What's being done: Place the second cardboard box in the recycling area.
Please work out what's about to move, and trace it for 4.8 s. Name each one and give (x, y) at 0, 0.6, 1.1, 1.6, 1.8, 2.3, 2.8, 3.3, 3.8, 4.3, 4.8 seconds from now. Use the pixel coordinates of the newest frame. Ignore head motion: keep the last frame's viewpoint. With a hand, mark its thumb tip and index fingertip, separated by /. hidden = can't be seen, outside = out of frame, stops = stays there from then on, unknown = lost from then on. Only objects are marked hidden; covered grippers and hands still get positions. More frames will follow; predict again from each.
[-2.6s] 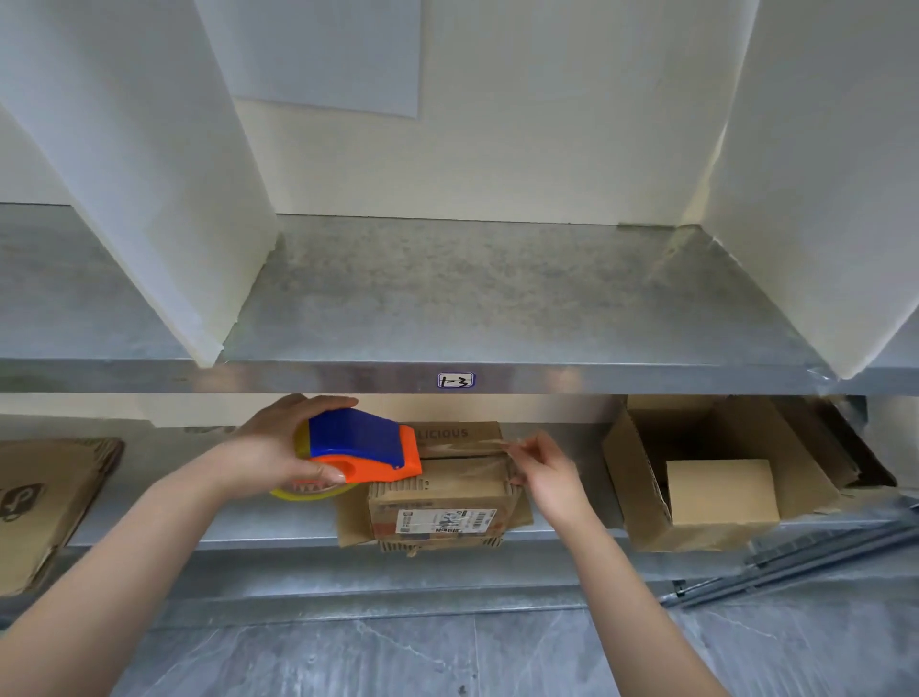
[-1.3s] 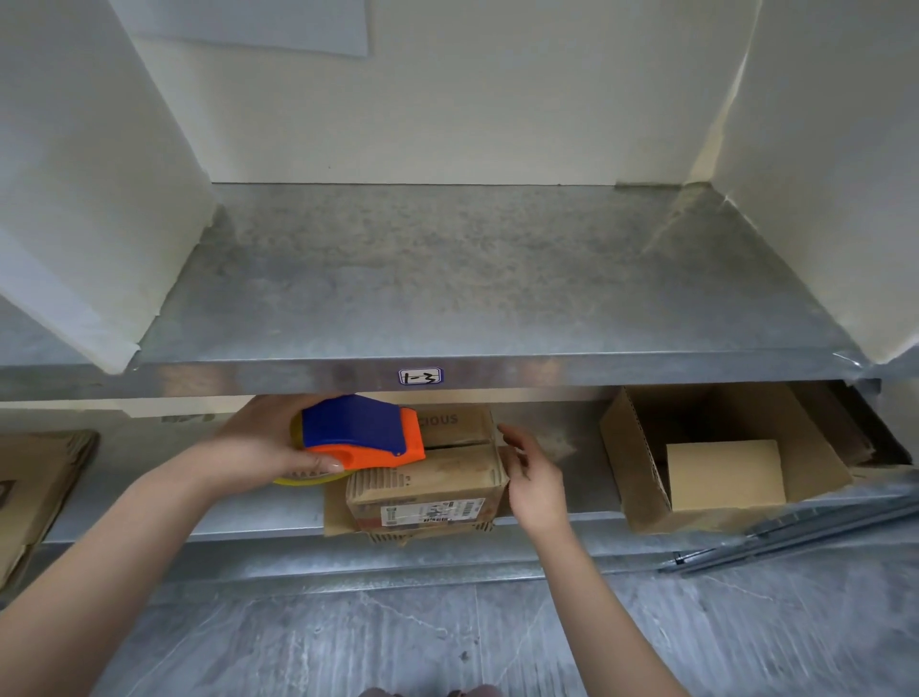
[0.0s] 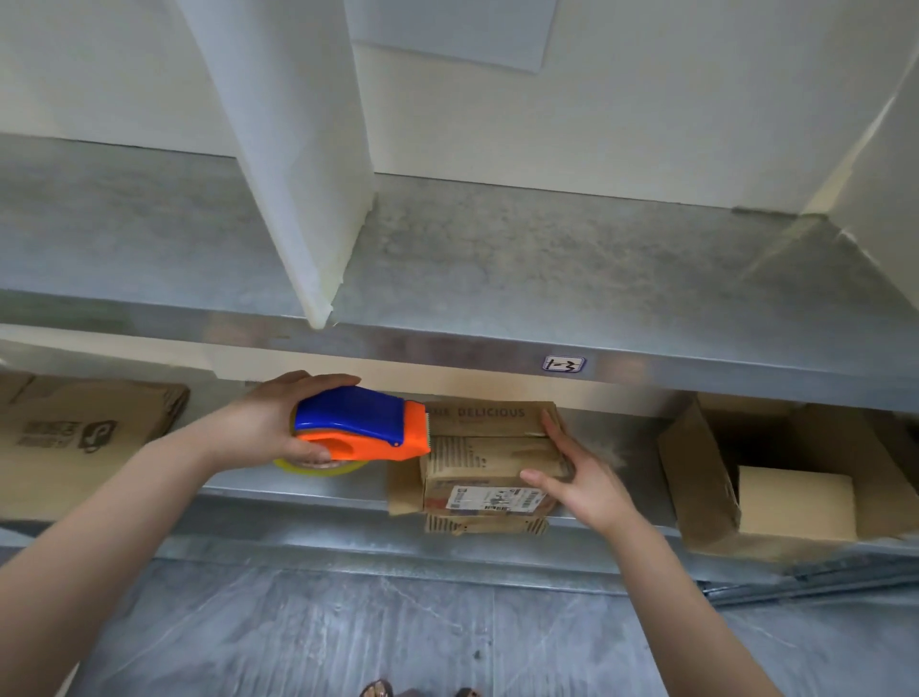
blue and orange tape dispenser: (355, 430) (325, 428) (310, 430) (329, 438) (351, 438) (368, 437) (323, 487) (303, 448) (292, 443) stops
left hand: (334, 457)/(358, 378) (312, 456)/(338, 387) (297, 464)/(322, 396) (313, 461)/(347, 396) (347, 450)/(372, 393) (364, 440)/(387, 393) (314, 496)/(346, 449) (295, 480)/(310, 417) (387, 452)/(396, 393) (479, 457)/(478, 427) (459, 469)/(437, 408)
right hand: (523, 471)/(540, 407) (514, 467)/(536, 408) (512, 468)/(533, 410) (507, 467)/(529, 409) (504, 469)/(528, 409) (504, 467)/(528, 406) (508, 467)/(532, 404) (507, 466)/(532, 405) (510, 462)/(538, 401) (499, 460)/(505, 416) (524, 474)/(542, 417)

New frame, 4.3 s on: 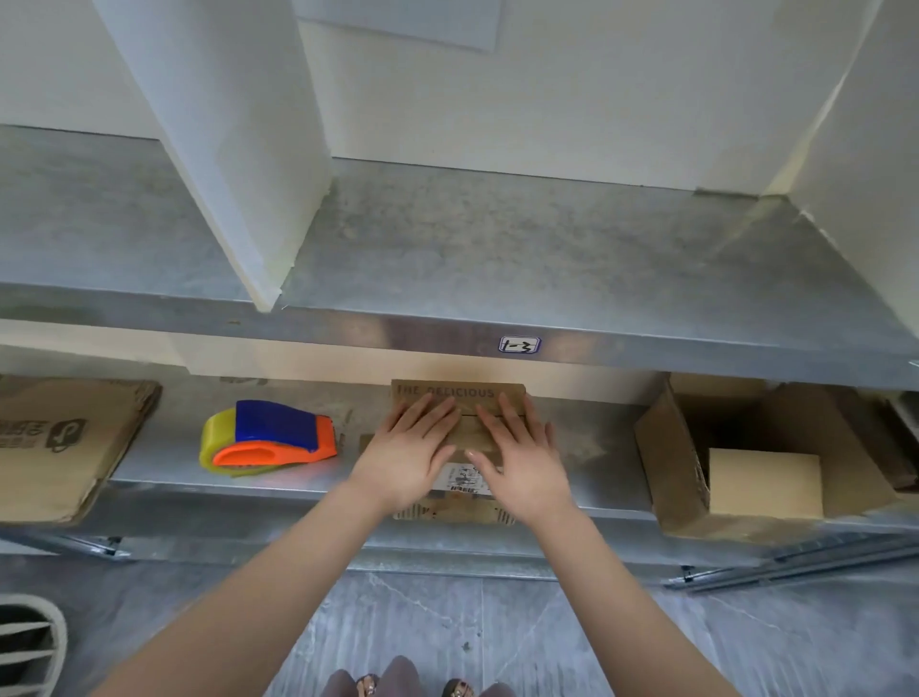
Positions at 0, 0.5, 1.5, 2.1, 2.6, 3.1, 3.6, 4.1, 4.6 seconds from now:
small cardboard box printed THE DELICIOUS: (459, 443) (460, 446) (437, 469) (440, 451) (439, 450) stops
left hand: (452, 445)/(453, 416) (433, 458)/(410, 398) (402, 476)/(379, 427) (432, 492)/(407, 433) (429, 505)/(409, 430) (282, 483)/(285, 430) (252, 464)/(257, 417) (249, 456)/(268, 406) (230, 467)/(257, 419)
right hand: (472, 447)/(479, 404) (499, 461)/(516, 405) (418, 500)/(502, 431) (422, 509)/(461, 426) (436, 504)/(457, 425) (312, 481)/(320, 422) (306, 467)/(343, 417) (317, 474)/(352, 428) (310, 485)/(347, 438)

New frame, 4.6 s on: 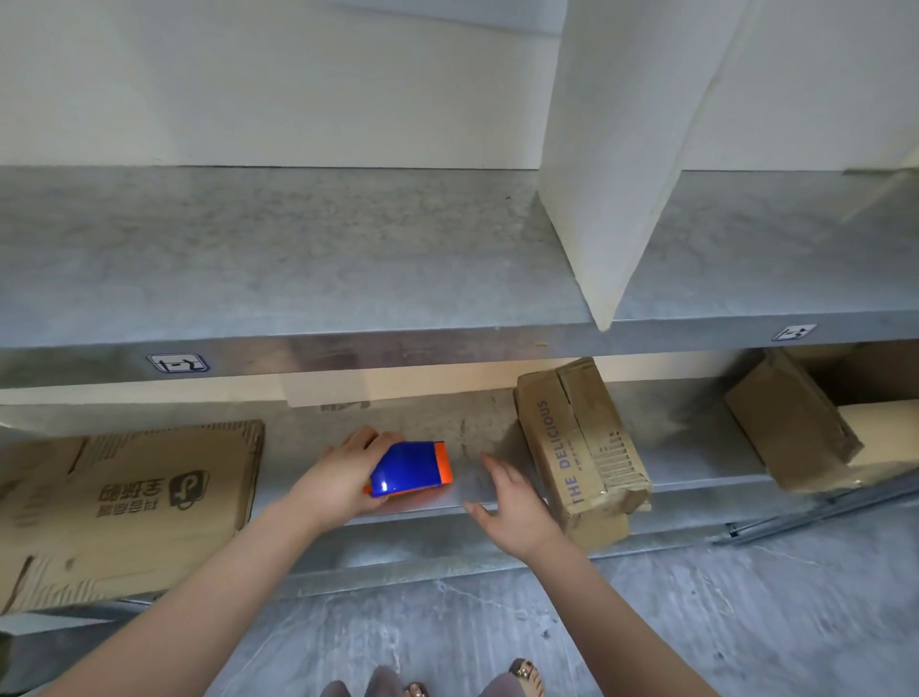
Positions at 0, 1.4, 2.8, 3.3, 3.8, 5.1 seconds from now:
blue and orange tape dispenser: (402, 469) (536, 461) (491, 451) (502, 451) (502, 445) (477, 465)
small cardboard box printed THE DELICIOUS: (582, 446) (582, 446) (582, 446) (590, 444) (611, 445) (593, 446)
left hand: (390, 494)/(401, 442) (494, 485)/(538, 421) (482, 494)/(470, 417) (486, 489)/(484, 418) (492, 481)/(485, 409) (464, 487)/(460, 415)
right hand: (467, 499)/(484, 447) (593, 447)/(573, 450) (653, 415)/(651, 417) (630, 430)/(626, 426) (630, 470)/(618, 398) (611, 477)/(601, 398)

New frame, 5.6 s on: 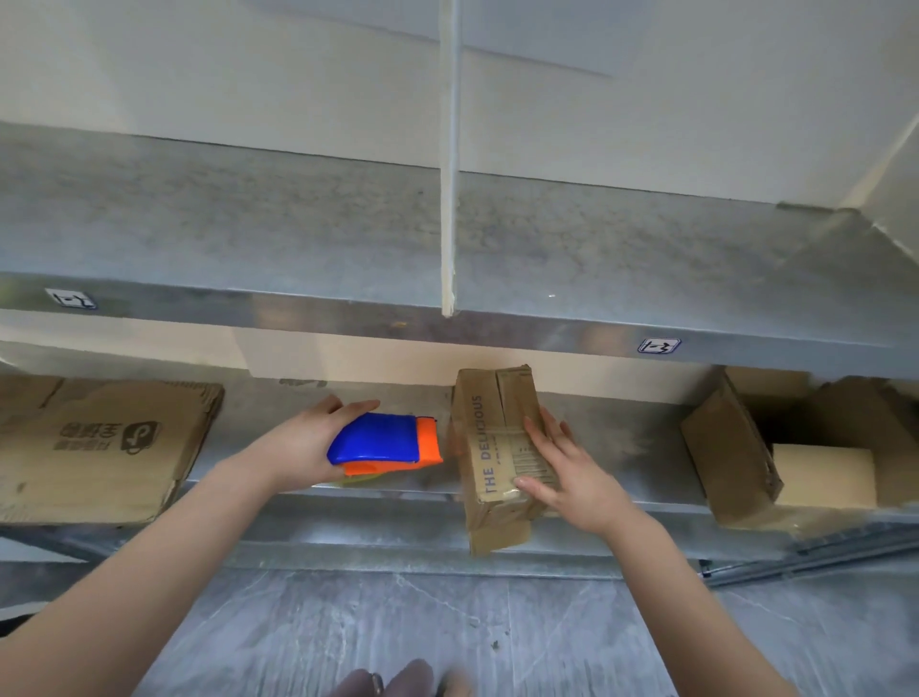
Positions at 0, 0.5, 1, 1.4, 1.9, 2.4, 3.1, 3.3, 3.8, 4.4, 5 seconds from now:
blue and orange tape dispenser: (379, 444) (375, 443) (356, 447) (353, 440) (340, 438) stops
small cardboard box printed THE DELICIOUS: (498, 448) (489, 446) (489, 440) (487, 437) (499, 444) (519, 444) (523, 443) (515, 448) (514, 477) (527, 442) (526, 435)
left hand: (374, 471)/(381, 394) (356, 462)/(386, 400) (350, 464)/(370, 413) (343, 475)/(366, 389) (498, 476)/(470, 409) (524, 503)/(486, 411) (500, 435)/(492, 373) (492, 424)/(478, 378) (480, 452)/(459, 419) (476, 448)/(460, 421) (480, 469)/(467, 405)
right hand: (514, 477)/(523, 413) (494, 482)/(520, 406) (492, 480)/(520, 405) (491, 482)/(518, 404) (490, 479)/(530, 408) (516, 478)/(534, 411) (526, 489)/(543, 431) (547, 490)/(581, 461) (545, 501)/(573, 462) (570, 471)/(582, 456) (578, 476)/(597, 446)

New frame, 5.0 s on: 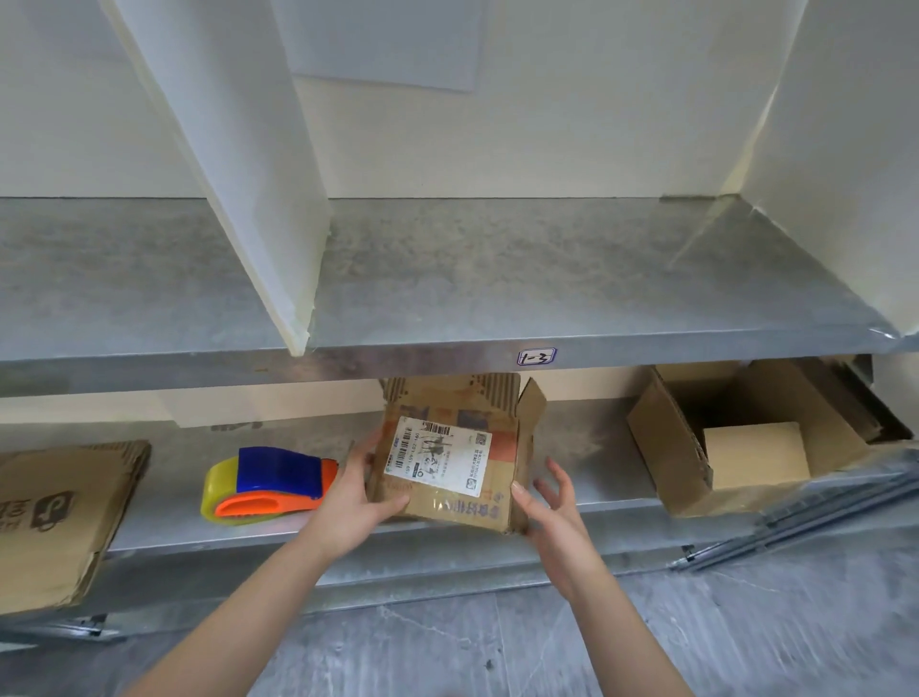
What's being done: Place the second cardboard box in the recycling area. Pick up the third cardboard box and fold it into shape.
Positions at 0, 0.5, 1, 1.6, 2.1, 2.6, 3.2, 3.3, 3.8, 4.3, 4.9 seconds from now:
small cardboard box printed THE DELICIOUS: (452, 456) (475, 468) (462, 462) (573, 448) (630, 439) (623, 432) (640, 424) stops
foldable cardboard box with black Chinese logo: (43, 523) (43, 523) (43, 523) (43, 523) (43, 523) (43, 523) (43, 523) (43, 523) (43, 523) (43, 523) outside
left hand: (412, 496)/(392, 431) (448, 514)/(429, 435) (425, 537)/(403, 451) (454, 527)/(454, 462) (670, 549)/(615, 469) (641, 508)/(608, 451) (613, 549)/(588, 481) (594, 558)/(570, 483) (142, 695)/(155, 579) outside outside
right hand: (505, 491)/(533, 454) (492, 528)/(516, 462) (464, 530)/(494, 461) (580, 550)/(621, 471) (674, 529)/(702, 460) (668, 513)/(689, 480) (681, 552)/(692, 496) (659, 555)/(664, 494) (273, 654)/(291, 558) outside (54, 549)/(119, 496)

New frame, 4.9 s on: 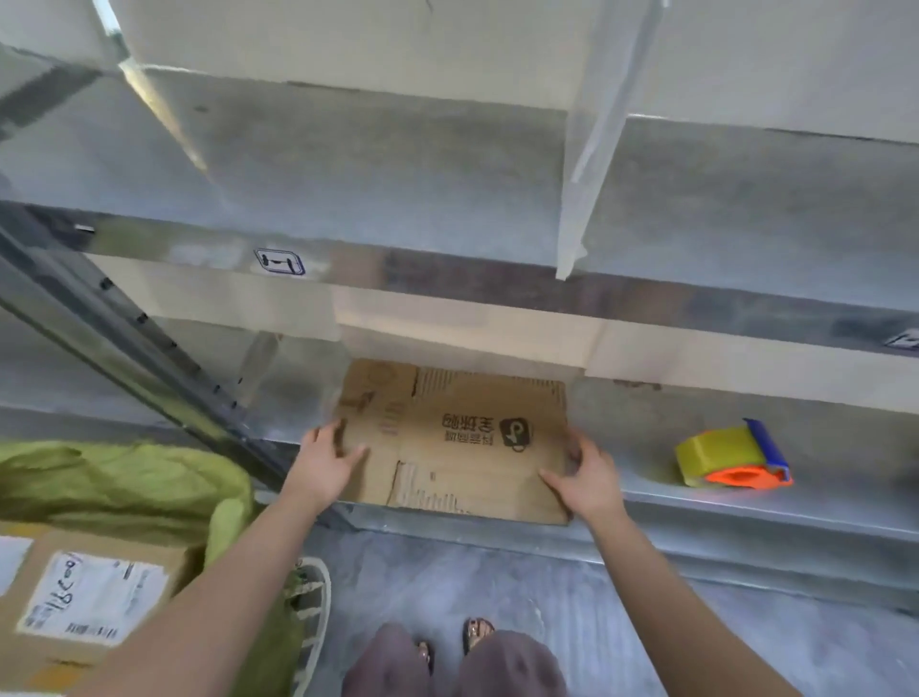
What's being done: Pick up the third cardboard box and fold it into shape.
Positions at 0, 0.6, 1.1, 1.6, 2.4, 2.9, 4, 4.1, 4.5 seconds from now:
foldable cardboard box with black Chinese logo: (452, 440) (481, 423) (639, 405) (862, 465) (873, 456) (894, 454) outside outside (898, 485)
left hand: (368, 444)/(339, 421) (379, 422)/(372, 377) (582, 426)/(566, 372) (880, 488)/(858, 405) outside/(884, 436) outside/(918, 420) outside outside outside
right hand: (538, 471)/(568, 433) (597, 462)/(621, 417) (844, 474)/(866, 429) outside outside outside outside outside outside

